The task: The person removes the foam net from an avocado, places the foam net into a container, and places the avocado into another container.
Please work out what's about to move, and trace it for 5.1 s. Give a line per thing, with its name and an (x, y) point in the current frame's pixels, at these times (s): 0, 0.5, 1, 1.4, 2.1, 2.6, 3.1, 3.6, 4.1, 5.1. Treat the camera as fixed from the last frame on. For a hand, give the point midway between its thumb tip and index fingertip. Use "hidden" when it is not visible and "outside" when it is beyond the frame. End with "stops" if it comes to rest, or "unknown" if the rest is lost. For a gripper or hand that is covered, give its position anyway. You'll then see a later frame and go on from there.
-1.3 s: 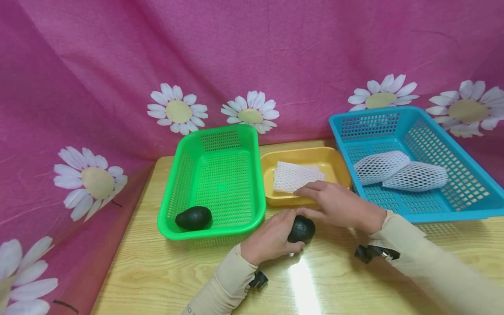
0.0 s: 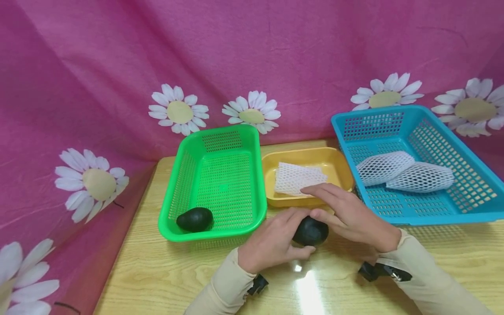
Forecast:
dark avocado: (310, 231) (292, 216) (270, 202) (251, 195) (237, 198) (233, 200) (231, 205) (225, 194) stops
left hand: (314, 228) (300, 213) (278, 200) (260, 193) (246, 197) (241, 198) (238, 200) (238, 194) (242, 194) (249, 192)
right hand: (306, 199) (303, 194) (291, 190) (279, 186) (257, 189) (252, 195) (252, 196) (253, 195) (256, 192) (275, 186)

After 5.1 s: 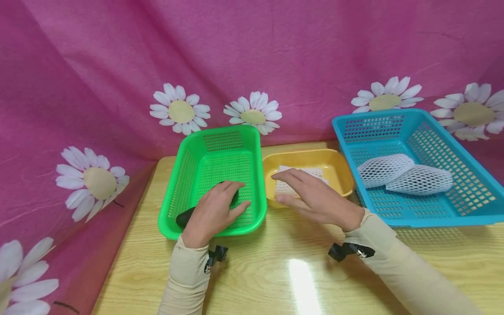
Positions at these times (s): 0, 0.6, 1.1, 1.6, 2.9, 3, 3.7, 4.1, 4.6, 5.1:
left hand: (251, 192) (256, 191) (258, 190) (260, 189) (282, 189) (284, 189) (304, 189) (315, 191) (324, 190) (331, 189)
right hand: (277, 187) (289, 184) (303, 180) (320, 174) (363, 174) (364, 174) (378, 174) (385, 174) (394, 175) (402, 170)

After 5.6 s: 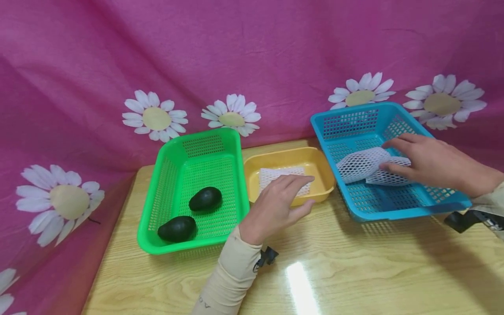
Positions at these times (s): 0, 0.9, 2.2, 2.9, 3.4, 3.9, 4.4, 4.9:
dark avocado: (395, 172) (395, 172) (394, 170) (394, 168) (393, 168) (395, 167) (401, 163) (405, 161)
white foam net: (393, 172) (393, 172) (385, 167) (383, 168) (382, 167) (384, 166) (390, 163) (394, 163)
left hand: (314, 188) (317, 190) (347, 187) (357, 189) (356, 189) (354, 188) stops
right hand: (379, 158) (377, 156) (379, 171) (380, 174) (383, 174) (387, 171) (393, 166) (394, 164)

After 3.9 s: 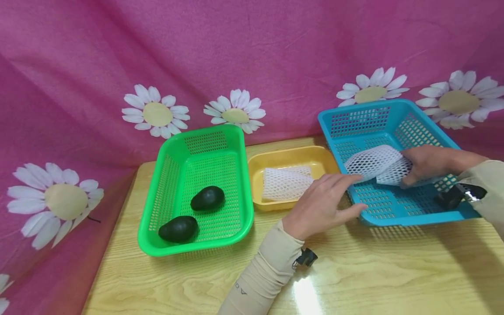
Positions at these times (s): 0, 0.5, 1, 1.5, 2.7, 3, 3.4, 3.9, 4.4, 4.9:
dark avocado: (409, 169) (416, 165) (420, 162) (423, 159) (396, 164) (379, 170) (367, 174) (355, 187) (343, 198) (330, 215)
white foam net: (401, 170) (408, 166) (412, 163) (416, 160) (390, 164) (373, 170) (361, 174) (349, 187) (337, 199) (324, 215)
right hand: (398, 173) (405, 168) (406, 165) (409, 162) (382, 165) (368, 171) (356, 174) (343, 186) (332, 197) (319, 213)

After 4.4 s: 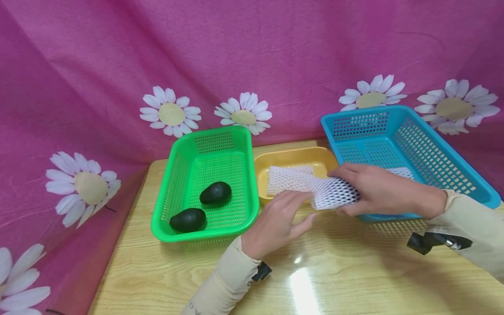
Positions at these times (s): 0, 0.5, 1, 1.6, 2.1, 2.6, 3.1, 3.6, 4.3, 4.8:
dark avocado: (343, 192) (330, 207) (318, 218) (311, 233) (307, 239) (307, 240) (307, 239) (307, 238) (309, 239) (310, 234)
white foam net: (337, 192) (325, 208) (313, 219) (306, 233) (303, 240) (302, 240) (302, 239) (303, 239) (305, 240) (307, 235)
left hand: (315, 203) (304, 209) (291, 212) (293, 213) (295, 217) (297, 219) (298, 220) (295, 222) (295, 227) (292, 231)
right hand: (333, 192) (320, 206) (310, 218) (304, 229) (301, 234) (298, 233) (298, 232) (301, 231) (305, 231) (306, 228)

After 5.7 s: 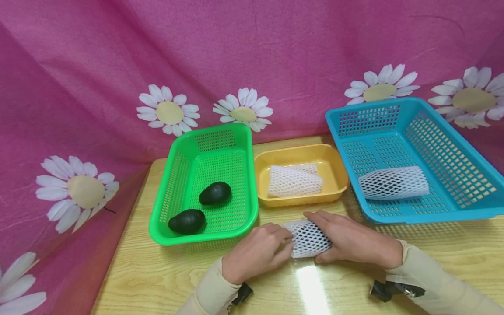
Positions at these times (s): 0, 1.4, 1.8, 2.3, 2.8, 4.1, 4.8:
dark avocado: (313, 238) (310, 242) (307, 243) (305, 243) (301, 242) (293, 241) (291, 243)
right hand: (311, 232) (310, 234) (309, 236) (307, 237) (311, 235) (325, 229) (307, 230)

